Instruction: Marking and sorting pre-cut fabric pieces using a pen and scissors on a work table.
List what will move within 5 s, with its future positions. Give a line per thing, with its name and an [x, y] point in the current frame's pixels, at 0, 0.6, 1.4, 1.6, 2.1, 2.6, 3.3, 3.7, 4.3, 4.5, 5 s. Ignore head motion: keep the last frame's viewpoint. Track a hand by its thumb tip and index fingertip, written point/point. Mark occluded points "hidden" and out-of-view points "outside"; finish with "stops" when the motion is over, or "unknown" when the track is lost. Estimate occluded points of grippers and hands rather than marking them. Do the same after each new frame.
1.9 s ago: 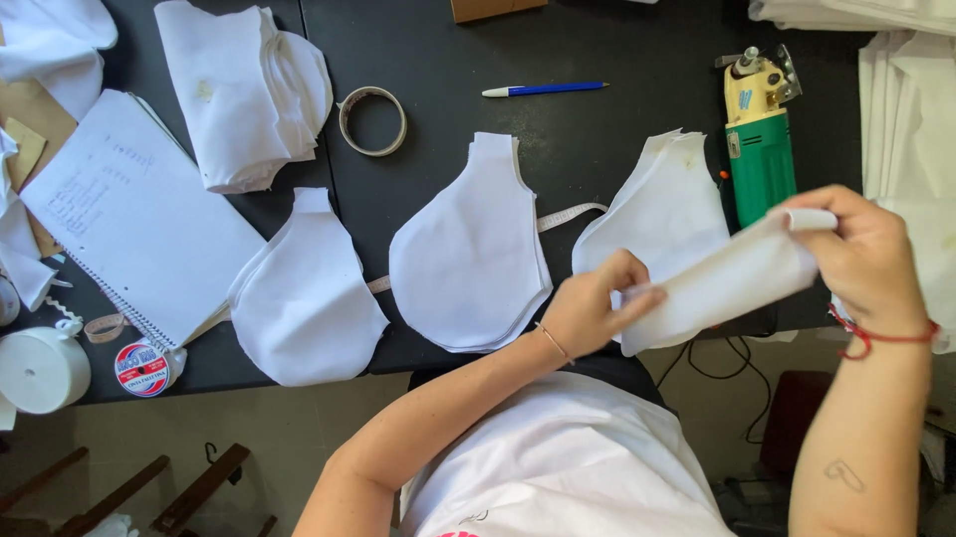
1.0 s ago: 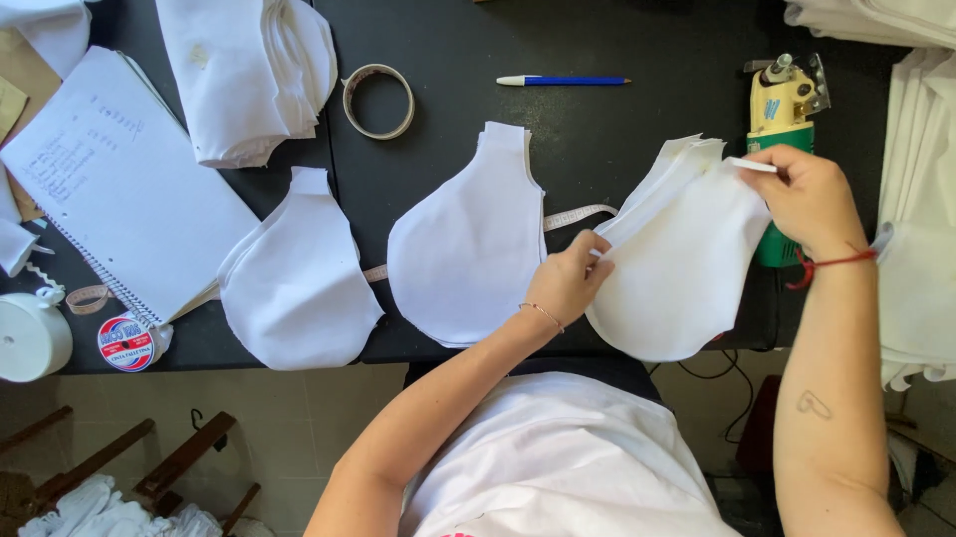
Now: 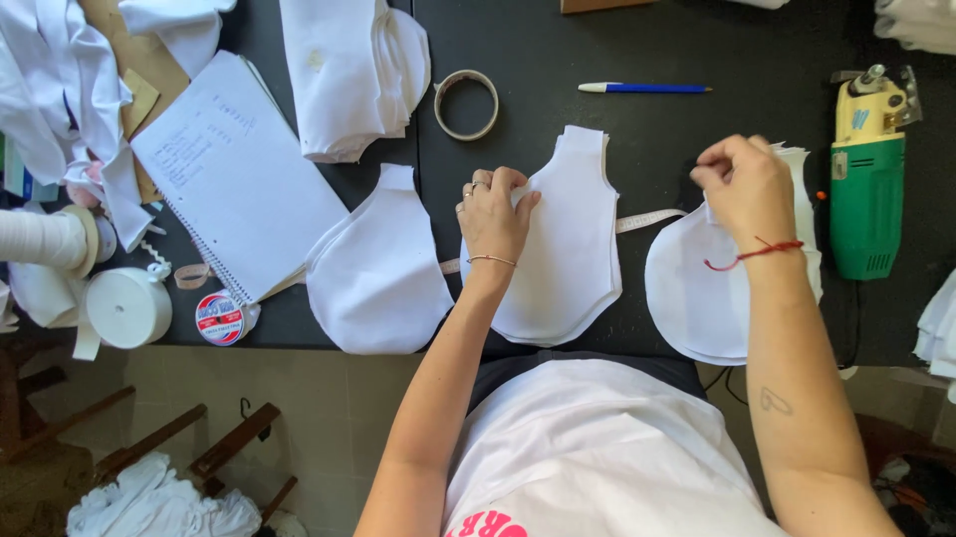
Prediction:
blue pen with white cap: [644, 88] [644, 88] [644, 88] [644, 88] [644, 88] [644, 88] [639, 88] [662, 67] [684, 266] [656, 324] [765, 243]
roll of masking tape: [466, 104] [466, 104] [466, 104] [466, 104] [466, 104] [466, 104] [466, 104] [484, 116] [563, 244] [561, 268] [588, 277]
white cut fabric piece: [556, 251] [556, 251] [554, 249] [553, 249] [563, 270] [394, 308] [378, 273] stops
left hand: [533, 196]/[518, 187] [531, 179]/[527, 179] [537, 188]/[533, 196] [529, 216]/[518, 196] [506, 292]/[489, 283] [319, 339]/[299, 336] [431, 180]/[426, 175] [499, 138]/[487, 143] [514, 266]/[529, 273] [557, 269]/[555, 280] [584, 274]/[584, 292]
right hand: [699, 173]/[702, 165] [782, 218]/[802, 183] [573, 159]/[577, 155] [594, 145]/[591, 135] [565, 248]/[580, 232] [385, 248]/[378, 243] [634, 101]/[648, 81] [658, 118]/[658, 116] [593, 235]/[591, 190] [580, 277]/[573, 247] [597, 238]/[628, 286]

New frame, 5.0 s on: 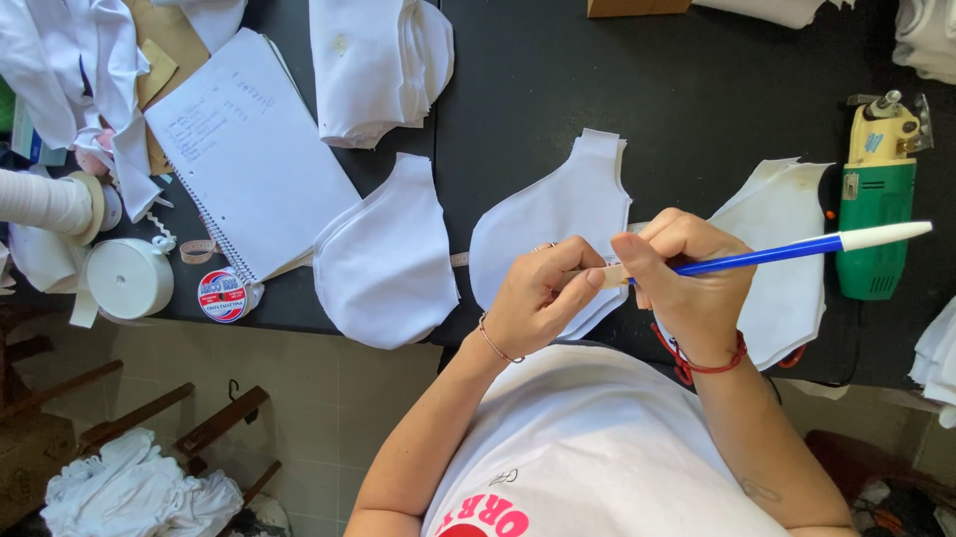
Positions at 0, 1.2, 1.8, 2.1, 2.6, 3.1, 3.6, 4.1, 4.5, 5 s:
blue pen with white cap: [784, 251] [795, 254] [640, 294] [635, 285] [609, 281] [593, 186] [607, 143] [645, 113] [650, 122] [650, 122]
roll of masking tape: [602, 276] [612, 273] [569, 211] [558, 225] [551, 226] [469, 128] [500, 127] stops
white cut fabric piece: [553, 224] [553, 224] [553, 224] [553, 224] [553, 224] [553, 224] [553, 224] [553, 224] [577, 241] [781, 316]
left hand: [599, 271]/[598, 290] [604, 265]/[606, 285] [588, 234]/[594, 227] [580, 218]/[587, 197] [581, 210]/[573, 225] [487, 141]/[503, 113] [536, 188]/[522, 183] [538, 193]/[526, 175] [541, 192]/[534, 196] [643, 293]/[692, 292]
right hand: [617, 236]/[644, 285] [627, 219]/[642, 271] [607, 217]/[610, 208] [609, 215]/[615, 217] [595, 214]/[594, 206] [593, 163]/[598, 156] [612, 148]/[636, 113] [644, 108]/[659, 97] [603, 132]/[606, 132] [925, 294]/[928, 305]

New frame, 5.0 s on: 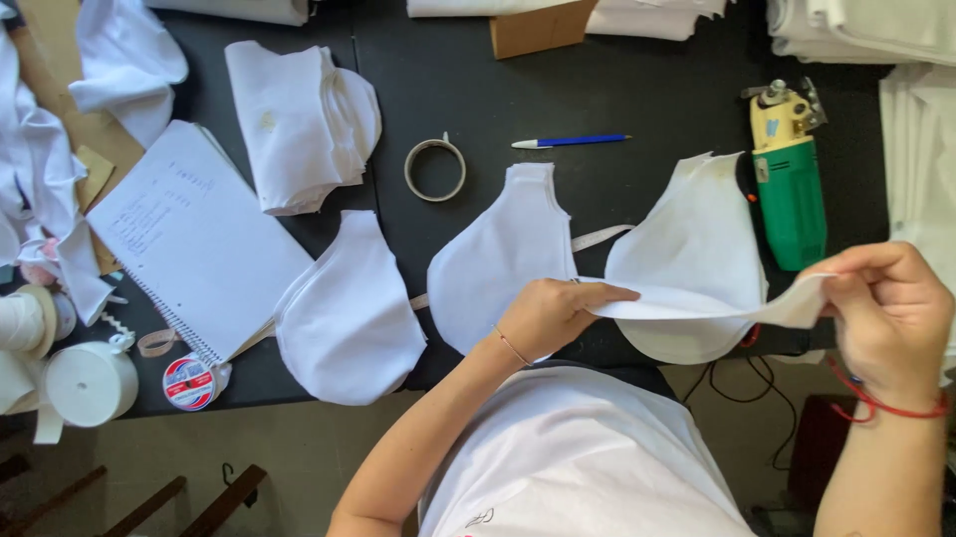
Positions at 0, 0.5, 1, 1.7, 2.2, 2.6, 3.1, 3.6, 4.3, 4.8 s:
blue pen with white cap: [571, 142] [571, 142] [571, 142] [571, 142] [571, 142] [571, 142] [571, 142] [576, 141] [648, 240] [632, 275]
roll of masking tape: [435, 170] [435, 170] [435, 170] [435, 170] [435, 170] [435, 170] [435, 170] [436, 162] [512, 297] [516, 311]
white cut fabric piece: [702, 309] [703, 279] [699, 265] stops
white cut fabric piece: [496, 257] [496, 257] [496, 257] [497, 291] [493, 276] [388, 375] [341, 320] [348, 318] stops
left hand: [589, 305]/[631, 297] [631, 280]/[645, 265] [481, 233]/[473, 227] [483, 233]/[475, 223] [509, 290]/[482, 264] [347, 421]/[324, 427] [288, 344]/[261, 324] [469, 148]/[431, 162] [503, 305]/[501, 309] [499, 318]/[502, 327]
right hand: [831, 263]/[836, 272] [773, 167]/[773, 168] [568, 185]/[564, 177] [529, 197]/[523, 179] [524, 258]/[526, 247] [417, 336]/[410, 326] [359, 237]/[332, 214] [598, 157]/[603, 156] [503, 262]/[545, 299] [484, 287]/[521, 326]

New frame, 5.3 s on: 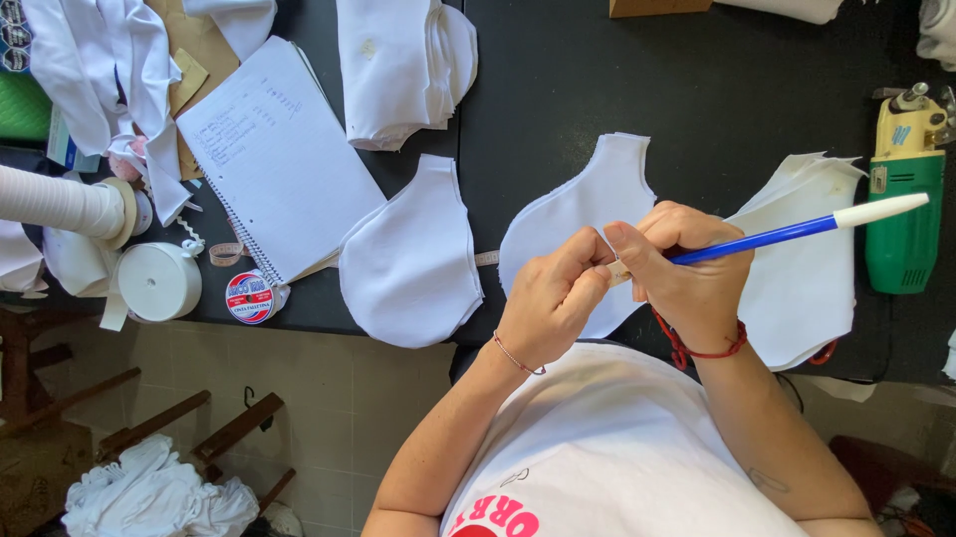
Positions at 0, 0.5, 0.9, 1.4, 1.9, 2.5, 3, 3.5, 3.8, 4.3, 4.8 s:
blue pen with white cap: [781, 234] [715, 303] [646, 287] [672, 271] [625, 170] [687, 114] stops
roll of masking tape: [609, 270] [596, 236] [560, 232] [479, 188] [477, 143] stops
white cut fabric piece: [580, 213] [580, 213] [580, 213] [580, 213] [580, 213] [580, 213] [618, 228] [616, 234] [684, 260] [891, 368] [786, 262]
left hand: [600, 271]/[600, 279] [591, 254]/[596, 255] [587, 225]/[590, 210] [489, 171]/[497, 164] [575, 188]/[562, 181] [578, 192]/[575, 176] [577, 192]/[577, 175] [587, 192]/[581, 152] [627, 262]/[612, 246] [791, 360]/[796, 356] [695, 265]/[698, 241]
right hand: [607, 225]/[636, 274] [637, 214]/[623, 211] [612, 218]/[616, 225] [615, 215]/[618, 224] [621, 174]/[648, 154] [647, 142]/[657, 134] [633, 146]/[642, 142] [639, 159]/[645, 160] [785, 237]/[803, 235] outside [881, 168]/[882, 161]

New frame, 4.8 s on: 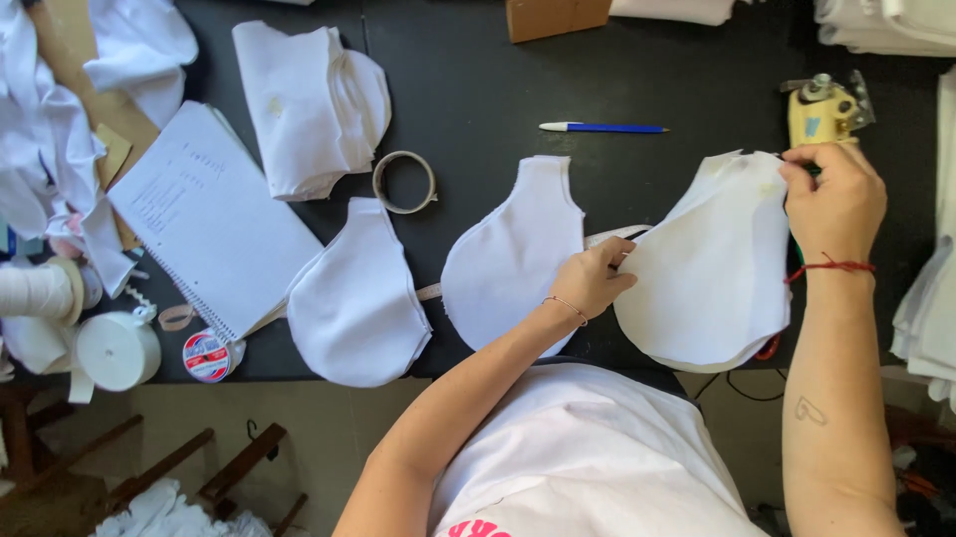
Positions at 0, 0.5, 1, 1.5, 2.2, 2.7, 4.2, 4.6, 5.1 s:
blue pen with white cap: [603, 128] [603, 128] [603, 128] [603, 128] [602, 128] [573, 196] [610, 257] [587, 338] [544, 325]
roll of masking tape: [403, 182] [403, 182] [403, 182] [403, 182] [405, 180] [499, 277] [520, 301] [493, 269] [472, 264]
white cut fabric piece: [511, 261] [518, 281] [499, 286] [330, 351] [350, 305] stops
left hand: [627, 279]/[631, 253] [501, 233]/[489, 227] [486, 295]/[468, 277] [281, 386]/[265, 392] [419, 222]/[396, 207] [470, 276]/[477, 293] [490, 308]/[498, 320] [475, 291]/[484, 291] [477, 269]/[475, 253]
right hand: [791, 167]/[790, 161] [553, 186]/[560, 172] [537, 267]/[547, 253] [343, 304]/[324, 275] [603, 152]/[625, 118] [510, 237]/[522, 227] [483, 276]/[518, 312] [500, 272]/[494, 262] [502, 263]/[507, 264]

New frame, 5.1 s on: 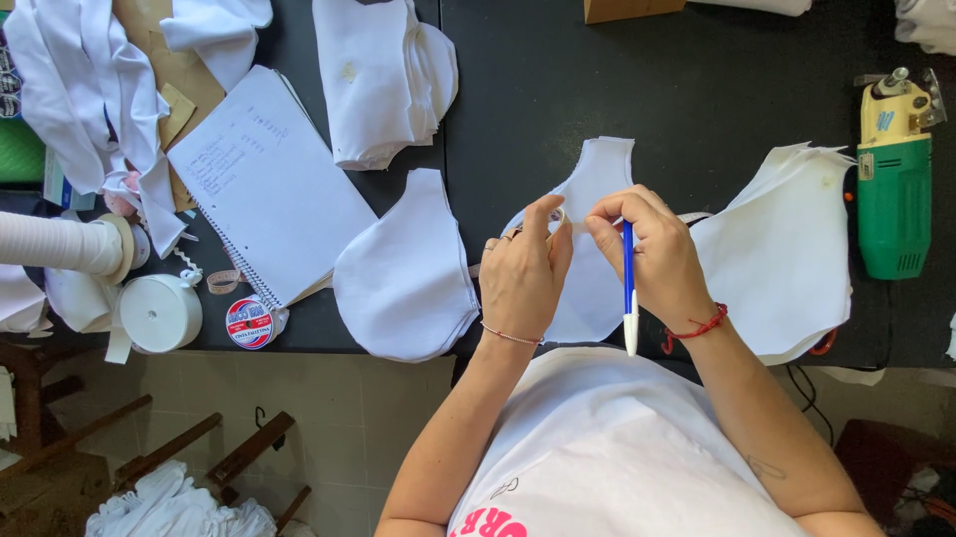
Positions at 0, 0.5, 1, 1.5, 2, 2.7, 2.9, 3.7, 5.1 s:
blue pen with white cap: [629, 283] [665, 282] [619, 170] [672, 110] [678, 119] stops
roll of masking tape: [544, 228] [460, 193] [462, 169] stops
white cut fabric piece: [587, 261] [587, 261] [587, 261] [587, 261] [583, 251] [653, 279] [806, 335] [759, 264] [759, 264]
white cut fabric piece: hidden hidden hidden hidden hidden [613, 222] [613, 222] [613, 222] [368, 303]
left hand: [560, 226]/[560, 209] [464, 187]/[469, 186] [512, 200]/[512, 200] [537, 221]/[519, 216] [529, 217]/[521, 227] [585, 255]/[593, 253] [701, 336]/[710, 331] [596, 211]/[598, 195] [347, 285]/[332, 275]
right hand: [589, 220]/[591, 223] [616, 208]/[616, 214] [602, 171]/[609, 166] [673, 118]/[701, 111] [614, 152]/[617, 147] [769, 240]/[788, 239] outside [848, 137]/[846, 129] [419, 203]/[429, 196]

